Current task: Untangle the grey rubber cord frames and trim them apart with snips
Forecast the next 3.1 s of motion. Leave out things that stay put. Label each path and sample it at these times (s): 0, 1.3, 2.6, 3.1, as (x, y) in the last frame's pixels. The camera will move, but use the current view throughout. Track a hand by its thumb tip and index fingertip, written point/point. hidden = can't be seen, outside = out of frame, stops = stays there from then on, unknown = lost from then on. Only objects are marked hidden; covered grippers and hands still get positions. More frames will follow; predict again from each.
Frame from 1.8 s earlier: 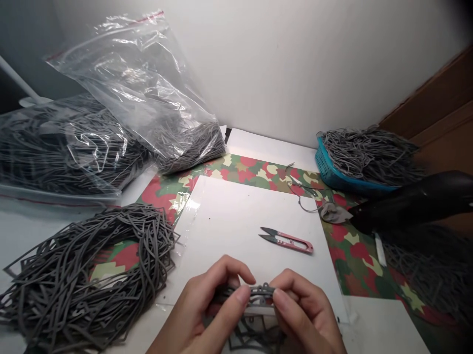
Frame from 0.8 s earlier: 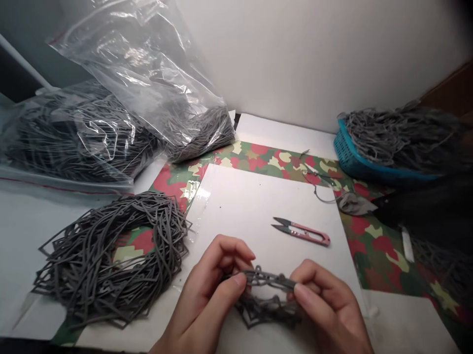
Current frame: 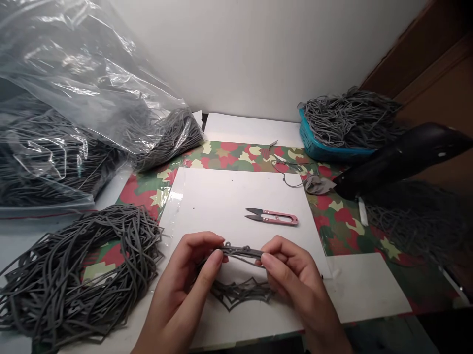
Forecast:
bundle of grey rubber cord frames: (240, 272) (237, 272) (254, 200) (245, 196)
left hand: (222, 253)/(221, 244) (205, 250)/(201, 249) (249, 188)/(251, 185) (232, 190)/(239, 186)
right hand: (260, 254)/(263, 269) (287, 224)/(270, 233) (271, 215)/(251, 191) (230, 216)/(229, 200)

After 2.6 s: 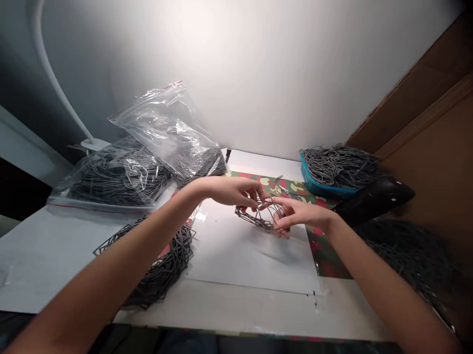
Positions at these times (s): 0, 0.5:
left hand: (260, 207)/(261, 206) (249, 208)/(253, 206)
right hand: (273, 227)/(260, 211) (245, 226)/(245, 216)

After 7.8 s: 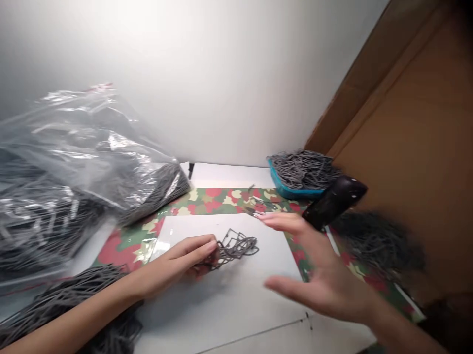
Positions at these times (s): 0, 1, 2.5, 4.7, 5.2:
right hand: (275, 273)/(271, 225) (229, 270)/(237, 276) (224, 275)/(230, 278) unknown

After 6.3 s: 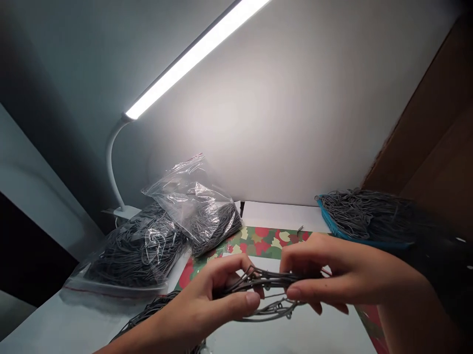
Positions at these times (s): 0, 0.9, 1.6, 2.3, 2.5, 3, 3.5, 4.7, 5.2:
bundle of grey rubber cord frames: (269, 292) (257, 295) (260, 293) (258, 305) (274, 316) (268, 289) (277, 314) (274, 311) (279, 324)
left hand: (267, 295)/(253, 294) (255, 293)/(241, 304) (257, 292)/(237, 299) (240, 311)/(237, 308) (265, 316)/(274, 322) (245, 265)/(248, 294) (262, 351)/(271, 310) (268, 287)/(254, 314) (272, 317)/(258, 336)
right hand: (288, 301)/(295, 297) (271, 310)/(283, 303) (273, 295)/(280, 288) (276, 315)/(283, 306) (268, 321)/(277, 309) (292, 315)/(298, 296) (293, 325)/(293, 315) (288, 308)/(304, 325) (295, 325)/(313, 343)

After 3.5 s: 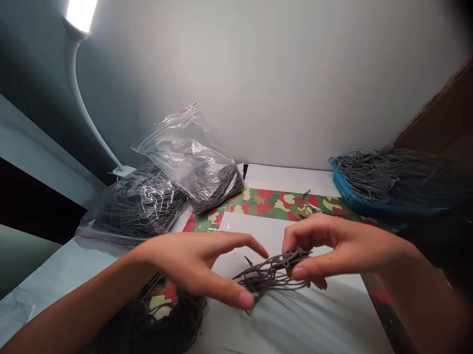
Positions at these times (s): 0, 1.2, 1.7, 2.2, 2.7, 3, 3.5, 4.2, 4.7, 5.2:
bundle of grey rubber cord frames: (275, 272) (272, 269) (276, 281) (278, 288) (276, 283) (278, 285) (277, 276) (266, 271) (265, 267) (259, 274)
left hand: (255, 305)/(268, 267) (267, 247)/(249, 270) (269, 275)/(253, 290) (276, 288)/(267, 292) (275, 286)/(262, 296) (285, 290)/(260, 300) (284, 292)/(263, 304) (289, 282)/(258, 291) (286, 268)/(260, 282) (286, 261)/(260, 280)
right hand: (292, 285)/(294, 274) (288, 268)/(305, 283) (295, 283)/(312, 299) (285, 297)/(290, 304) (280, 295)/(280, 292) (281, 298)/(281, 297) (283, 293)/(277, 278) (305, 278)/(275, 280) (294, 271)/(274, 281) (308, 224)/(304, 230)

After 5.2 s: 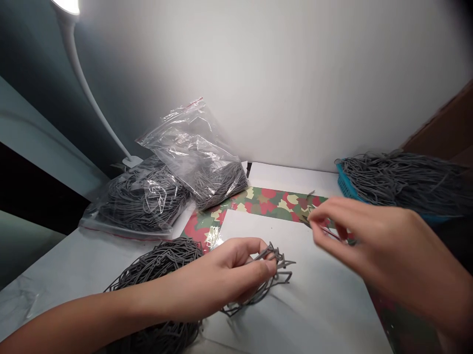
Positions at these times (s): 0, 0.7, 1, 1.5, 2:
bundle of grey rubber cord frames: (266, 275) (284, 307) (284, 306) stops
left hand: (295, 264)/(266, 281) (293, 295)/(277, 304) (291, 283)/(282, 291) (285, 276)/(278, 287) (286, 271)/(278, 286)
right hand: (316, 227)/(311, 232) (300, 301)/(300, 304) (304, 298)/(306, 309) (301, 283)/(306, 300) (300, 295)/(300, 302)

